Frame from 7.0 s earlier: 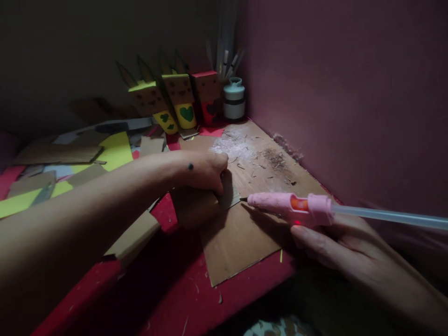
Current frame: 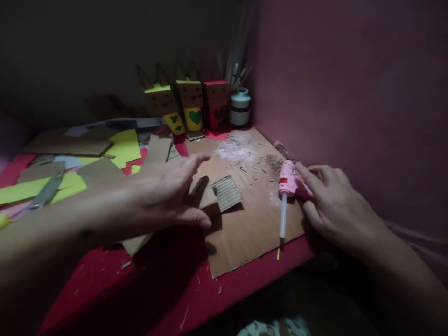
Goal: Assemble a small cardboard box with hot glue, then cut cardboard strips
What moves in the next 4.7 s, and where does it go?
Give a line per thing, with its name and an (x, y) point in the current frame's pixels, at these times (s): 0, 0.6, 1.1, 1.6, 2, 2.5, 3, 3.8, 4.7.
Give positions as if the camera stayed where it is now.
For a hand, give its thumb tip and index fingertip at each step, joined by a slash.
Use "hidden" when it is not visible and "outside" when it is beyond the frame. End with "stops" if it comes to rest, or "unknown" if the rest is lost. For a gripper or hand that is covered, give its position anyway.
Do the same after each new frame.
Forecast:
small brown cardboard box: (212, 198) (206, 203) (212, 216) (213, 217) (212, 217) (212, 216) (208, 208) (222, 200) (194, 187)
left hand: (210, 213)/(211, 158) (202, 229)/(200, 172) (209, 233)/(213, 191) (203, 238)/(212, 207) (200, 242)/(213, 207) (201, 239)/(214, 195) (214, 229)/(209, 178) (195, 234)/(192, 157) (199, 206)/(186, 157)
right hand: (303, 195)/(293, 166) (227, 238)/(224, 169) (216, 251)/(223, 177) (219, 256)/(220, 188) (217, 259)/(214, 189) (218, 255)/(214, 185) (224, 250)/(217, 170) (245, 189)/(223, 176) (192, 180)/(193, 152)

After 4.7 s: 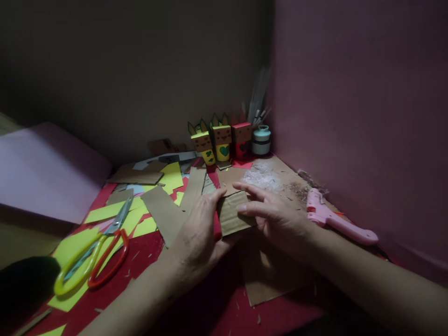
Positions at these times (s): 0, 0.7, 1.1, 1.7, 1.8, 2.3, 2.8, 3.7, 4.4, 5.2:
small brown cardboard box: (234, 213) (240, 206) (240, 212) (244, 217) (243, 217) (243, 210) (240, 212) (241, 212) (241, 211) (243, 208)
left hand: (238, 230)/(229, 189) (239, 233)/(220, 182) (240, 232)/(233, 201) (229, 211)/(233, 208) (229, 211)/(232, 210) (242, 234)/(232, 187) (238, 229)/(240, 207) (237, 231)/(241, 217) (232, 224)/(240, 222) (228, 225)/(239, 224)
right hand: (236, 208)/(231, 184) (247, 196)/(239, 188) (245, 200)/(239, 197) (247, 199)/(232, 193) (247, 199)/(232, 192) (245, 198)/(237, 187) (239, 219)/(235, 214) (237, 222)/(232, 214) (243, 221)/(242, 220) (243, 224)/(230, 193)

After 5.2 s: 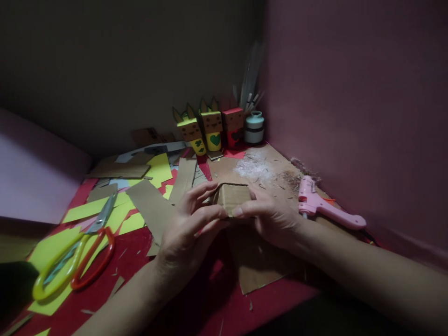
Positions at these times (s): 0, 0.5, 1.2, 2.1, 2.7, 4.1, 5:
small brown cardboard box: (234, 202) (235, 207) (234, 209) (232, 204) (230, 210) (227, 207) (228, 206)
left hand: (219, 219)/(229, 219) (219, 220)/(230, 219) (220, 218)/(231, 217) (216, 211)/(211, 195) (227, 229)/(225, 190) (230, 223)/(221, 192) (231, 222)/(221, 189)
right hand: (234, 218)/(220, 186) (229, 216)/(227, 180) (228, 216)/(226, 186) (220, 232)/(225, 184) (222, 236)/(223, 187) (240, 219)/(225, 186) (238, 219)/(226, 186)

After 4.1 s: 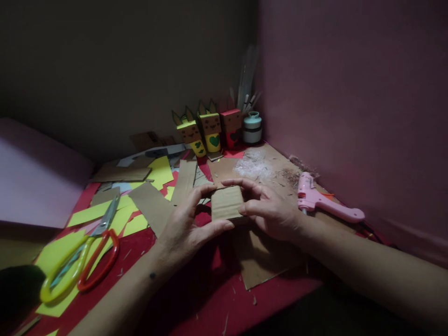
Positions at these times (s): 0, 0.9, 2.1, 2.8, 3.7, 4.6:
left hand: (231, 220)/(222, 190) (232, 219)/(221, 188) (227, 215)/(220, 187) (223, 210)/(219, 185) (229, 221)/(217, 184) (233, 223)/(223, 190)
right hand: (240, 215)/(225, 184) (239, 215)/(225, 184) (226, 230)/(221, 181) (228, 226)/(221, 183) (233, 225)/(226, 184) (240, 208)/(231, 178)

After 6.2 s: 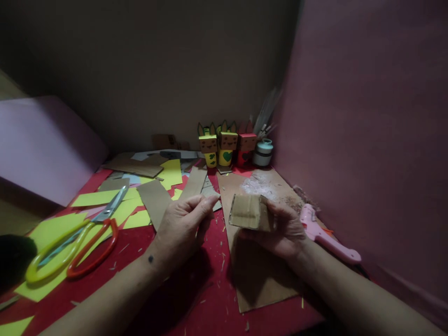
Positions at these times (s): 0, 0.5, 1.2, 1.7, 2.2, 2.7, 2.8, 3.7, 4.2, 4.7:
small brown cardboard box: (251, 213) (249, 218) (235, 210) (239, 208) (236, 211) (235, 210) (236, 210) (242, 211) (239, 211) (238, 211)
left hand: (218, 198)/(214, 222) (228, 208)/(224, 205) (223, 205)/(219, 209) (239, 215)/(225, 209) (230, 211)/(225, 199) (228, 206)/(224, 198) (228, 207)/(225, 198) (233, 229)/(227, 186) (235, 217)/(232, 192) (228, 211)/(229, 189)
right hand: (267, 205)/(253, 198) (258, 217)/(247, 192) (246, 224)/(247, 187) (237, 226)/(245, 186) (245, 215)/(243, 189) (248, 212)/(241, 196) (248, 211)/(242, 196) (254, 217)/(238, 193) (247, 228)/(244, 188) (245, 233)/(244, 190)

